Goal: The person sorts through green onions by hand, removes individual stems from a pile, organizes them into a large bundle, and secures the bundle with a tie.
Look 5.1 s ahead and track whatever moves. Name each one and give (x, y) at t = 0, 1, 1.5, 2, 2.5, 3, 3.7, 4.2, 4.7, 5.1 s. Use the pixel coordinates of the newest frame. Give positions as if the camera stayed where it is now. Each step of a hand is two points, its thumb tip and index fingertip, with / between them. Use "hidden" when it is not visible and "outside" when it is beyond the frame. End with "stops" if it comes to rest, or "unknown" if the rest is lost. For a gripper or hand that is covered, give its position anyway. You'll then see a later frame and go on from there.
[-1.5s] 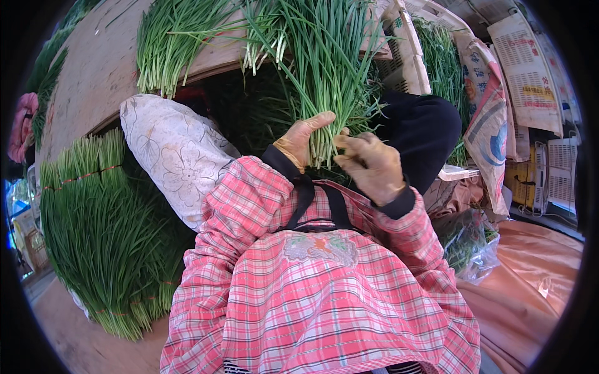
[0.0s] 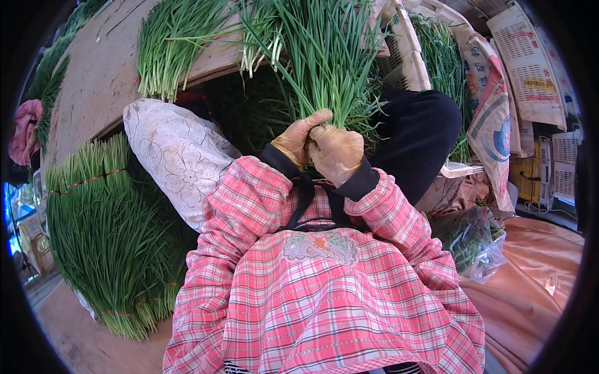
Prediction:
large bunch of green onions: (328, 70) (325, 71) (326, 74) (321, 71) (316, 68) (311, 67) (310, 70) (309, 66) (322, 72) (318, 40)
single green onion stalk: hidden (326, 168) (524, 112) hidden hidden hidden hidden hidden hidden hidden
left hand: (324, 113)/(339, 125) (329, 109)/(335, 117) (304, 100)/(340, 114) (328, 134)/(335, 118) (330, 140)/(327, 129) (317, 143)/(318, 128) (308, 138)/(329, 129) (311, 143)/(325, 133) (329, 155)/(330, 148) (328, 154)/(328, 156)
right hand: (312, 144)/(315, 138) (336, 204)/(333, 201) (506, 161)/(501, 139) (325, 155)/(329, 152) (330, 161)/(336, 150) (319, 129)/(323, 116) (342, 130)/(339, 117) (326, 132)/(320, 126) (305, 64)/(301, 41) (212, 34)/(213, 34)

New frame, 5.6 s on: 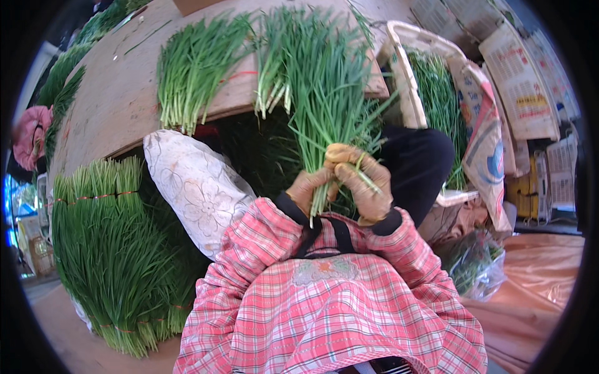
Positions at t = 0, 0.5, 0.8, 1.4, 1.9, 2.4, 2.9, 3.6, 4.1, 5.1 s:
large bunch of green onions: (323, 98) (323, 107) (319, 107) (320, 108) (318, 101) (326, 98) (335, 104) (211, 173) (191, 194) (205, 180)
green onion stalk with yellowed leaf: (358, 168) (339, 194) (332, 191) (335, 195) (332, 179) hidden hidden hidden hidden hidden
left hand: (328, 169)/(338, 175) (320, 165)/(335, 159) (325, 162)/(335, 156) (331, 159)/(338, 158) (326, 159)/(337, 157) (331, 174)/(333, 166) (325, 205)/(326, 192) (236, 279)/(231, 257) (214, 286)/(215, 260) (225, 276)/(219, 258)
right hand: (345, 170)/(338, 160) (324, 218)/(322, 189) (350, 226)/(340, 202) (337, 216)/(339, 212) (377, 180)/(380, 174) (315, 193)/(324, 192) (338, 163)/(334, 145) (301, 112)/(297, 109) (310, 153)/(306, 146) (230, 231)/(199, 205)

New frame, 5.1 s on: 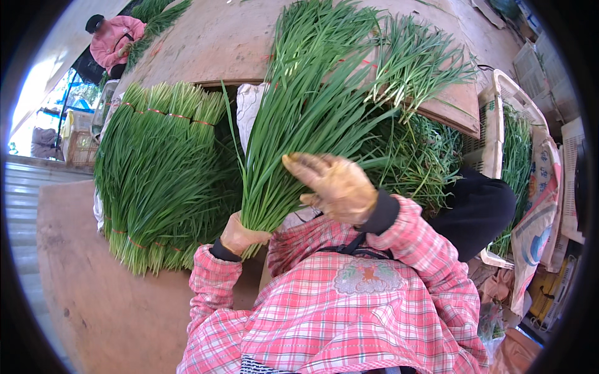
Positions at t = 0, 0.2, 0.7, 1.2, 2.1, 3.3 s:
large bunch of green onions: (295, 140) (277, 153) (327, 168) (327, 185) (348, 167) (322, 16)
left hand: (271, 235)/(274, 216) (269, 236)/(272, 218) (228, 189)/(228, 156) (218, 190)/(234, 162) (232, 169)/(251, 150) (289, 58)/(270, 44)
right hand: (305, 194)/(290, 157) (318, 204)/(308, 172) (417, 171)/(415, 160) (389, 163)/(389, 150) (423, 167)/(425, 158) (403, 192)/(401, 186)

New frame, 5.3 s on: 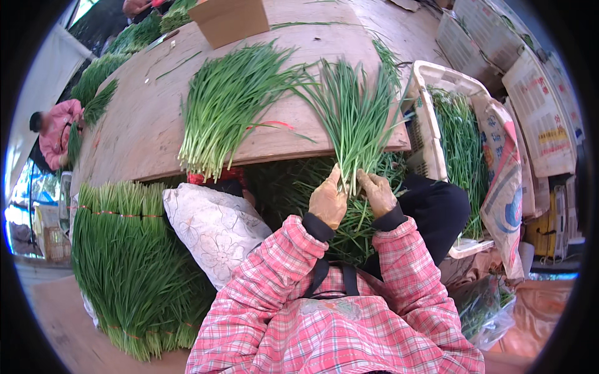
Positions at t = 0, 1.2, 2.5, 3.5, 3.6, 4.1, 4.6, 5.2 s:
small bunch of green onions: (354, 126) (255, 177) (240, 213) (221, 145) (219, 65) (305, 57) (213, 183) (214, 193)
left hand: (344, 185)/(340, 163) (264, 214)/(269, 158) (193, 183)/(217, 183) (212, 117)/(234, 111) (251, 51)/(265, 36) (345, 65)/(344, 55) (145, 175)/(159, 162) (163, 205)/(161, 196)
right hand: (360, 169)/(352, 176) (306, 244)/(309, 232) (334, 230)/(331, 227) (286, 200)/(292, 151) (296, 148)/(303, 99) (310, 106)/(312, 89) (350, 194)/(348, 196) (324, 219)/(315, 226)

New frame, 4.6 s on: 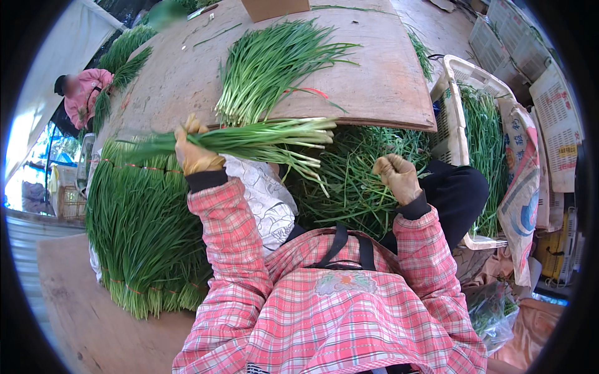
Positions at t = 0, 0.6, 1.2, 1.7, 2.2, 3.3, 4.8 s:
small bunch of green onions: (243, 142) (241, 154) (249, 158) (269, 155) (286, 161) (256, 172) (247, 171)
left hand: (178, 123)/(193, 113) (191, 158)/(189, 150) (183, 155)/(192, 147) (205, 148)/(214, 137) (214, 140)/(231, 130) (190, 147)/(216, 141) (176, 154)/(194, 146)
right hand: (376, 162)/(373, 165) (351, 176)/(341, 183) (370, 167)/(368, 166) (330, 166)/(333, 150) (347, 168)/(342, 159) (344, 197)/(345, 192) (445, 172)/(432, 171)

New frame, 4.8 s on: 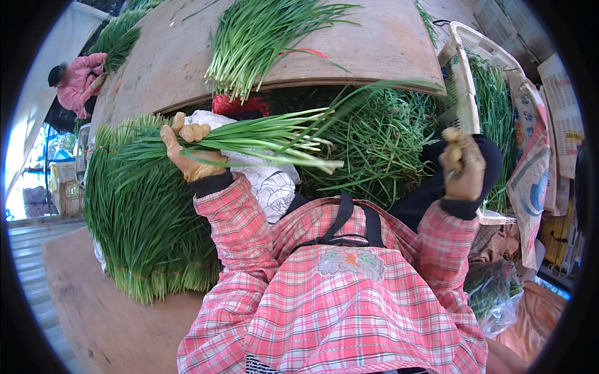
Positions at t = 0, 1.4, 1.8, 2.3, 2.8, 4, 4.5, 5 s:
small bunch of green onions: (241, 138) (268, 142) (267, 140) (275, 140) (274, 140) (281, 137) (277, 133) (251, 132)
left hand: (165, 128)/(182, 117) (188, 119)/(202, 119) (188, 121)/(204, 123) (198, 116)/(212, 122) (205, 118)/(215, 113) (209, 116)/(218, 114) (199, 120)/(210, 119) (182, 133)/(190, 137)
right hand: (459, 139)/(445, 137) (320, 164)/(315, 162) (339, 159)/(339, 161) (334, 152)/(352, 118) (389, 154)/(385, 150) (323, 136)/(323, 129) (338, 144)/(332, 134) (376, 175)/(376, 167)

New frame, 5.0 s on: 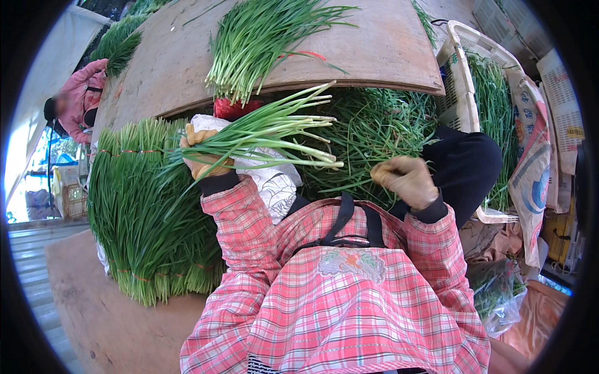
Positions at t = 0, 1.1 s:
small bunch of green onions: (253, 134) (278, 137)
left hand: (185, 136)/(193, 139) (197, 120)/(209, 113)
right hand: (376, 175)/(376, 166) (333, 142)/(324, 141)

